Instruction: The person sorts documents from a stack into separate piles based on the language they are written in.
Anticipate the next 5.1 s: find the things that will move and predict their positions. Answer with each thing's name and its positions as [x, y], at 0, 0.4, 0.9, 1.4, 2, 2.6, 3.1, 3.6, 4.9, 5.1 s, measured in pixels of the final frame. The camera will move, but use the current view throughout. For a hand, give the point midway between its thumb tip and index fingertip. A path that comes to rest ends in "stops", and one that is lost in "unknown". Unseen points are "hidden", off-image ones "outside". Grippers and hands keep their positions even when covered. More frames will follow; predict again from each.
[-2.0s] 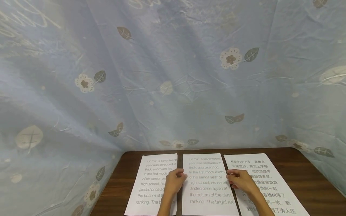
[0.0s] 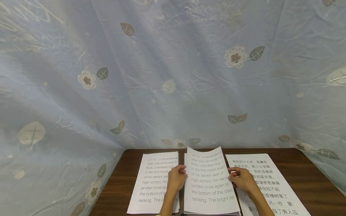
white sheet with English text: [209, 181] [206, 178] [195, 177] [184, 177] [174, 178] [166, 179] [160, 179] [158, 178] stops
left hand: [186, 170] [182, 168] [171, 167] [162, 168] [152, 170] [145, 172] [141, 173] [138, 172] [139, 171] [145, 169]
right hand: [227, 173] [225, 172] [214, 171] [204, 170] [194, 172] [187, 173] [182, 173] [178, 173] [181, 173] [185, 172]

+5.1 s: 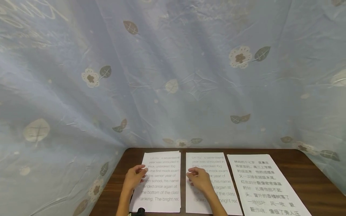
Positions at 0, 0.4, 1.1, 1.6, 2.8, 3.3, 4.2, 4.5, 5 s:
left hand: [146, 167] [161, 165] [181, 165] [190, 166] [188, 170] [187, 169] [188, 168] [187, 167] [185, 165]
right hand: [187, 171] [197, 172] [216, 172] [227, 172] [226, 175] [228, 174] [227, 172] [225, 171] [224, 169]

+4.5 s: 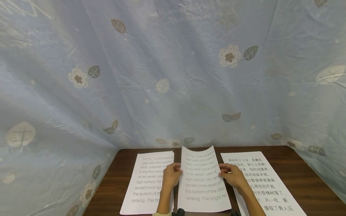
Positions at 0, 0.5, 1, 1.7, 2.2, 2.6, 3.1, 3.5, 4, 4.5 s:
white sheet with English text: [201, 179] [200, 178] [191, 177] [179, 175] [171, 176] [164, 178] [158, 179] [154, 180] stops
left hand: [181, 167] [179, 166] [169, 165] [157, 166] [149, 168] [142, 169] [136, 170] [133, 171] stops
right hand: [218, 169] [218, 168] [211, 167] [198, 167] [191, 168] [184, 170] [178, 172] [175, 172] stops

